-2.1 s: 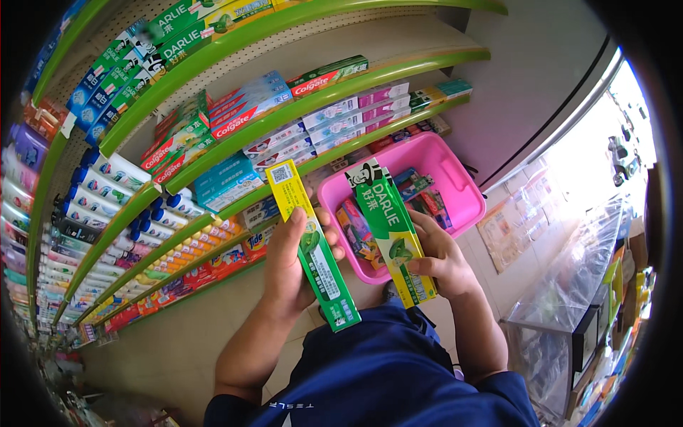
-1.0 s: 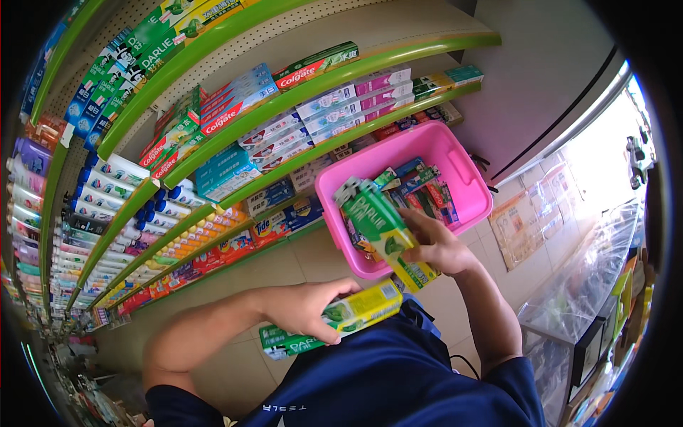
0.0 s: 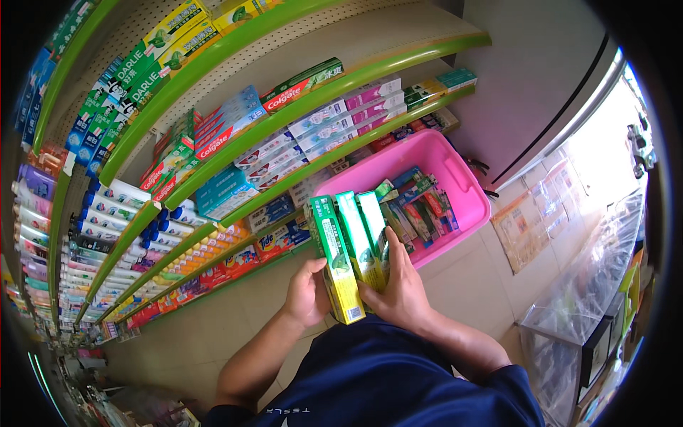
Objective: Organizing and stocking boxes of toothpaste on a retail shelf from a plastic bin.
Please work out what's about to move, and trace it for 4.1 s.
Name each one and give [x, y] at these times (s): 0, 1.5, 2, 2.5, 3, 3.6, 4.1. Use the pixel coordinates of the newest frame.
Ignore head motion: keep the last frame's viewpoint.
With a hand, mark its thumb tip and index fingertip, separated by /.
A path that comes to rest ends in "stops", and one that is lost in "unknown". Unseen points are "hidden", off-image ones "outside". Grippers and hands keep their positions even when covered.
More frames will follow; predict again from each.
green and yellow Darlie toothpaste box: [337, 259] [339, 228] [340, 194] [414, 75] [415, 82] [400, 80] [320, 17]
pair of green and yellow Darlie toothpaste boxes: [366, 243] [351, 265] [354, 233] [414, 97] [414, 116] [400, 112] [321, 47]
left hand: [321, 258]/[349, 246] [308, 219]/[359, 218] [300, 183]/[358, 168] [375, 110]/[391, 83] [381, 120]/[381, 93] [383, 103]/[392, 88] [315, 46]/[330, 28]
right hand: [365, 283]/[395, 230] [378, 282]/[340, 207] [388, 243]/[344, 166] [451, 115]/[405, 75] [494, 74]/[468, 69] [454, 115]/[428, 83] [394, 71]/[340, 11]

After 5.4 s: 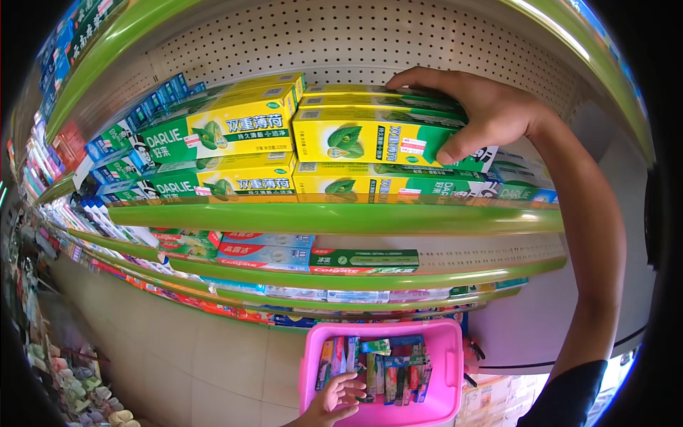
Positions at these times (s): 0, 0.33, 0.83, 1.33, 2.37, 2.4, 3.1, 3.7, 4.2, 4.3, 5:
left hand: [355, 409]/[353, 376] [363, 413]/[360, 379] [365, 415]/[366, 384] [362, 414]/[363, 385] [372, 414]/[371, 389] [372, 414]/[370, 390] [369, 410]/[368, 390] [362, 413]/[361, 394] [370, 414]/[369, 394] stops
right hand: [443, 157]/[397, 89] [435, 160]/[388, 90] [408, 154]/[373, 92] [403, 149]/[369, 91] [398, 141]/[369, 88] [402, 140]/[371, 86] [403, 142]/[371, 89] [456, 18]/[429, 37] [446, 33]/[429, 61] [452, 35]/[430, 59] [450, 30]/[435, 44]

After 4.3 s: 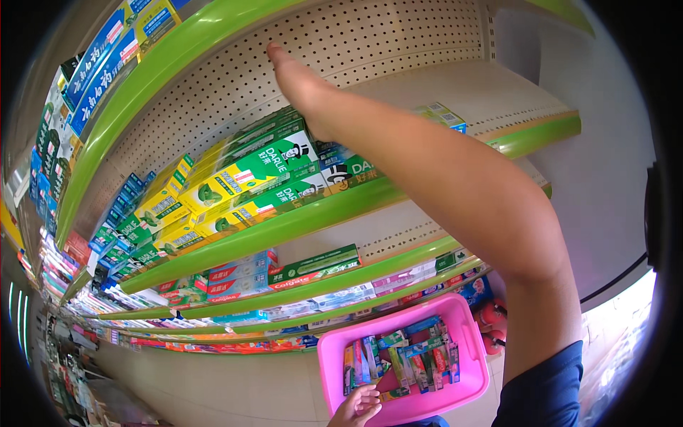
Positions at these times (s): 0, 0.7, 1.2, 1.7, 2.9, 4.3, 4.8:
right hand: [273, 53]/[289, 76] [257, 57]/[278, 63] [267, 178]/[238, 119] [261, 182]/[228, 131] [437, 406]/[441, 392] [377, 381]/[385, 379] [373, 402]/[369, 398]

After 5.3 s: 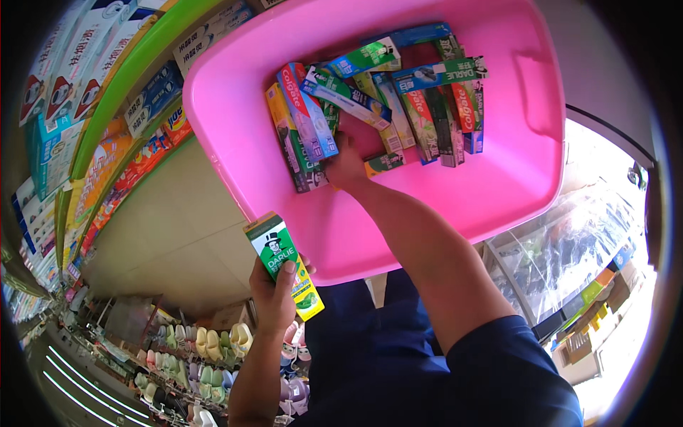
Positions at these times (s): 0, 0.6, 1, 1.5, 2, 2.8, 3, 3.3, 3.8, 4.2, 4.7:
green and yellow Darlie toothpaste box: [285, 267] [277, 268] [277, 266] [295, 257] [294, 276] hidden hidden hidden hidden hidden outside
green and yellow Darlie toothpaste box: hidden [322, 115] [362, 132] [360, 179] [397, 227] hidden hidden hidden hidden hidden outside
left hand: [288, 262]/[290, 248] [279, 266]/[285, 243] [277, 257]/[288, 239] [286, 246]/[296, 231] [246, 270]/[285, 210] unknown
right hand: [328, 153]/[336, 138] [309, 125]/[339, 111] [347, 127]/[359, 112] [342, 153]/[335, 148] [415, 162]/[364, 136] unknown

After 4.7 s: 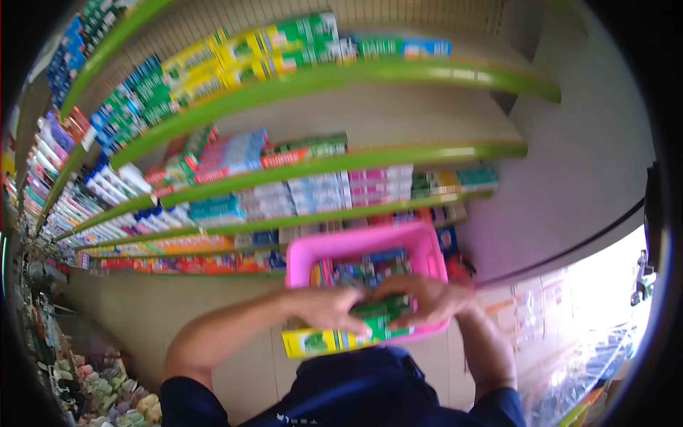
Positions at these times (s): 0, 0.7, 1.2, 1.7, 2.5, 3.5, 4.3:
green and yellow Darlie toothpaste box: [344, 337] [360, 309] [373, 223] [396, 62] [338, 108] [229, 72] [244, 70]
green and yellow Darlie toothpaste box: [357, 315] [361, 285] [370, 204] [406, 18] [339, 79] [312, 3] [289, 17]
left hand: [367, 336]/[371, 305] [336, 323]/[348, 280] [358, 248]/[364, 184] [314, 101]/[310, 20] [327, 85]/[339, 79] [252, 91]/[237, 50] [263, 102]/[261, 57]
right hand: [395, 328]/[378, 296] [392, 314]/[372, 271] [403, 242]/[383, 178] [460, 97]/[440, 36] [402, 117]/[403, 51] outside/[327, 2] [305, 12]/[301, 20]

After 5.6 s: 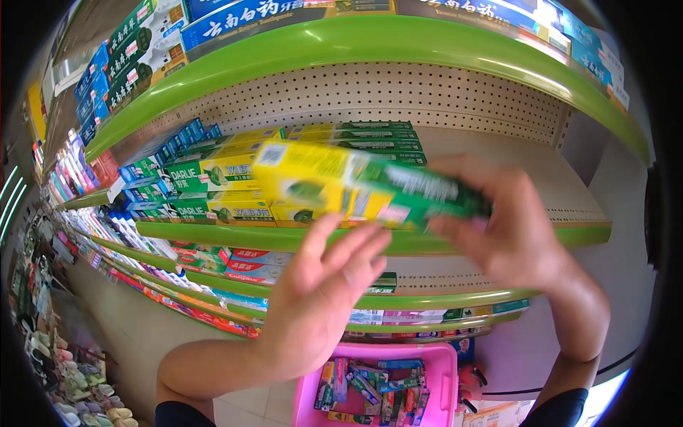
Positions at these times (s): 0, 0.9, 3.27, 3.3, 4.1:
green and yellow Darlie toothpaste box: [368, 187] [348, 133] hidden hidden hidden
left hand: [350, 263]/[359, 210] outside/[344, 403] [311, 413]/[313, 398] [309, 412]/[311, 396] [305, 405]/[309, 390]
right hand: [439, 227]/[434, 176] [394, 135]/[384, 116] [334, 393]/[345, 392] [333, 392]/[344, 394] outside/[345, 421]

